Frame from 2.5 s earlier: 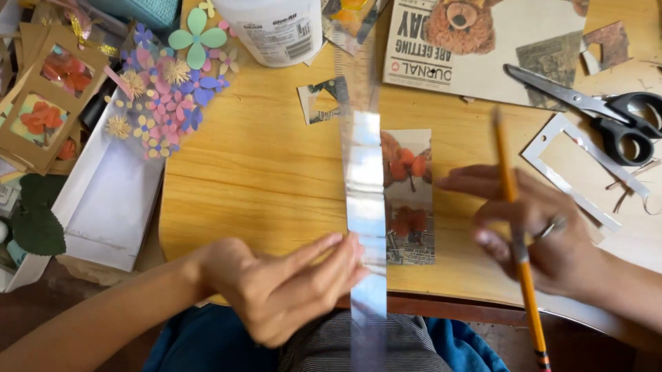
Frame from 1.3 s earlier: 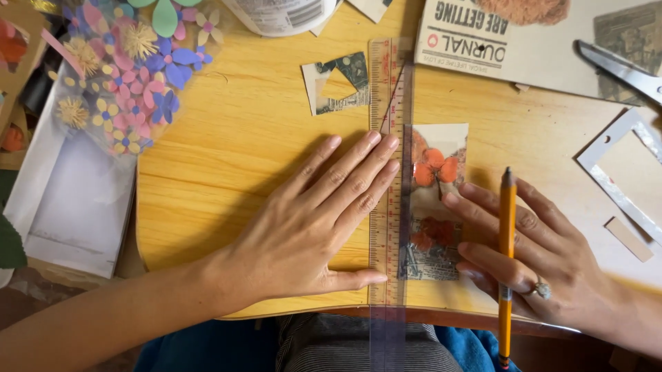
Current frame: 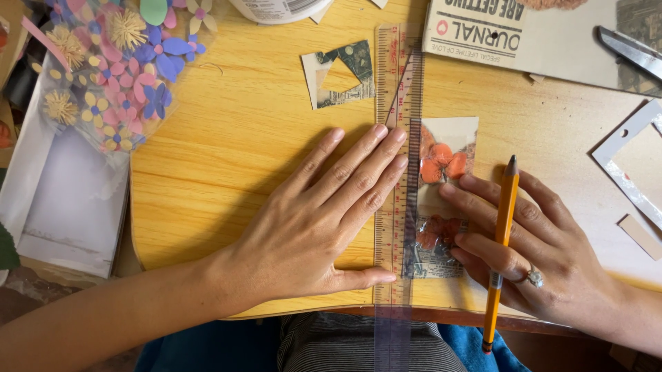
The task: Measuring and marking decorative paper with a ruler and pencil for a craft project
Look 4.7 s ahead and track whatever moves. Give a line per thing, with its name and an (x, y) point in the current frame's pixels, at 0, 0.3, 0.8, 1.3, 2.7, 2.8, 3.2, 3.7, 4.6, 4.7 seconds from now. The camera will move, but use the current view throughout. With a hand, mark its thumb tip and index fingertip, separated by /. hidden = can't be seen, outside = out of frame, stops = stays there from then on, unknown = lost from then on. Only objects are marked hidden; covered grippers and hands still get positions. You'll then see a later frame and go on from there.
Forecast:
orange pencil: (501, 255) (500, 255) (498, 256) (498, 255) (498, 255) (498, 255) (498, 255) (498, 255) (571, 256) (569, 257)
left hand: (407, 286)/(406, 156) (407, 287)/(407, 156) (409, 286)/(407, 157) (410, 287)/(408, 157) (408, 286)/(422, 173) (408, 286)/(423, 172) (409, 287)/(428, 177) stops
right hand: (453, 252)/(464, 243) (452, 252)/(462, 242) (452, 252)/(461, 241) (452, 251)/(462, 241) (452, 250)/(459, 240) (452, 251)/(460, 241) (452, 251)/(460, 241) (453, 252)/(459, 240) (521, 273)/(525, 247) (517, 271)/(525, 245)

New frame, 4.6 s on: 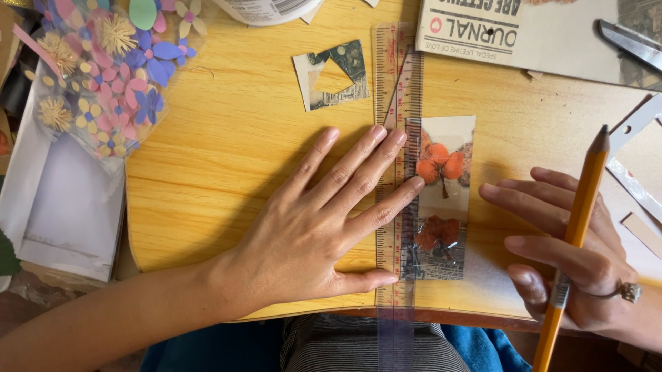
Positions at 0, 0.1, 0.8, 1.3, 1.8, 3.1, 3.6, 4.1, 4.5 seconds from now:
orange pencil: (570, 258) (568, 259) (550, 253) (494, 269) (494, 269) (491, 261) stops
left hand: (403, 288)/(423, 179) (402, 288)/(423, 179) (406, 289)/(422, 175) (407, 289)/(412, 164) (406, 289)/(404, 159) stops
right hand: (519, 275)/(523, 249) (515, 274)/(522, 247) (500, 266)/(503, 242) (447, 274)/(447, 250) (451, 275)/(448, 251) (453, 264)/(441, 236) stops

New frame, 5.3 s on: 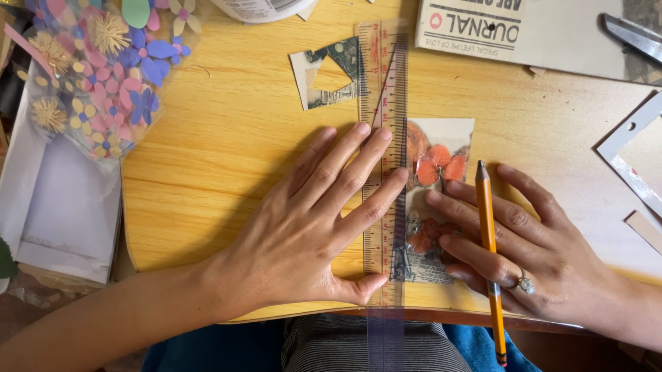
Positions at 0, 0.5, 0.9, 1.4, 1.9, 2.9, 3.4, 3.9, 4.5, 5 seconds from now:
clear plastic ruler: (384, 212) (358, 212) stops
orange pencil: (491, 263) (488, 264) (482, 271) (519, 257) (505, 249) (486, 270) (487, 273) (501, 252) (501, 254) (511, 256)
small printed paper scrap with triangular hole: (327, 73) (310, 68) stops
thin tapered paper strip: (389, 83) (354, 82) stops
left hand: (396, 282)/(405, 170) (388, 281)/(404, 173) (390, 273)/(416, 188) (388, 270)/(417, 199) (392, 275)/(415, 198) (390, 271)/(416, 197) (391, 271)/(416, 193) (392, 274)/(415, 192) (391, 272)/(418, 191) (393, 273)/(412, 217)
right hand: (447, 269)/(444, 241) (440, 265)/(437, 241) (438, 267)/(433, 244) (451, 264)/(470, 246) (452, 257)/(457, 243) (444, 282)/(443, 254) (442, 282)/(444, 257) (453, 266)/(453, 240) (451, 264)/(456, 244) (456, 277)/(469, 243)

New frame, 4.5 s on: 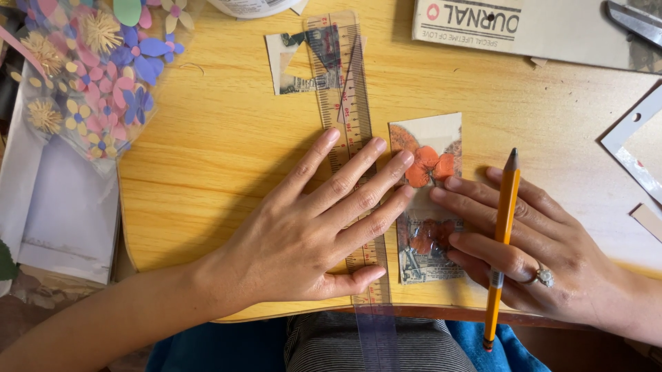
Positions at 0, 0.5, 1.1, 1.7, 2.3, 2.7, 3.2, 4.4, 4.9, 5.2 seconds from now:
left hand: (390, 270)/(417, 187) (392, 270)/(410, 214) (389, 270)/(410, 211) (390, 269)/(412, 205) (389, 272)/(412, 206) (389, 270)/(422, 200) (389, 271)/(420, 200) (390, 264)/(413, 218) (391, 265)/(410, 219) (390, 266)/(406, 220)
right hand: (451, 260)/(456, 241) (457, 273)/(470, 239) (448, 267)/(464, 244) (451, 270)/(453, 249) (466, 275)/(457, 250) (464, 272)/(456, 247) (456, 266)/(454, 243) (449, 260)/(452, 246) stops

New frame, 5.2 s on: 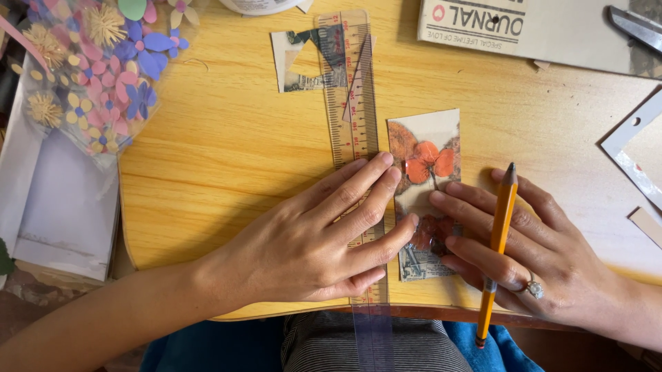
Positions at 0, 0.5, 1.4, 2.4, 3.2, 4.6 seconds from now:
clear plastic ruler: (363, 207) (363, 207) (363, 207) (363, 207) (363, 207) (386, 229)
orange pencil: (496, 255) (497, 254) (498, 253) (501, 257) (504, 244) (498, 235)
rectangular printed paper card: (428, 194) (428, 194) (428, 194) (428, 194) (426, 210) (425, 206)
small printed paper scrap with triangular hole: (309, 58) (309, 58) (309, 58) (309, 58) (309, 58) (297, 64)
thin tapered paper strip: (358, 76) (358, 76) (358, 76) (358, 76) (358, 76) (328, 105)
left hand: (392, 265)/(409, 219) (390, 261)/(405, 214) (391, 261)/(405, 205) (392, 262)/(407, 221) (385, 283)/(408, 238) (386, 366)/(415, 311)
right hand: (447, 261)/(454, 248) (447, 260)/(455, 247) (448, 260)/(456, 246) (463, 277)/(464, 251) (429, 244)/(441, 214) (425, 240)/(446, 214)

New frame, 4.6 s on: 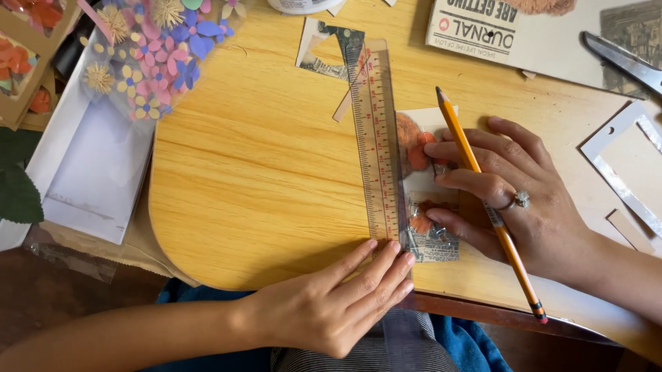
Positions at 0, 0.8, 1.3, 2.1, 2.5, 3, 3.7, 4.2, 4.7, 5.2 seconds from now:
clear plastic ruler: (389, 219) (387, 219) (386, 196) (391, 193) stops
thin tapered paper strip: (352, 88) (352, 91) (359, 67) (364, 77) stops
left hand: (386, 320)/(414, 277) (397, 258)/(396, 137) (397, 233)/(385, 105) (402, 234)/(394, 105) (405, 239)/(394, 105) (404, 236)/(394, 106) (405, 238)/(397, 106) (404, 235)/(396, 106) (405, 236)/(397, 106) (402, 238)/(405, 114)

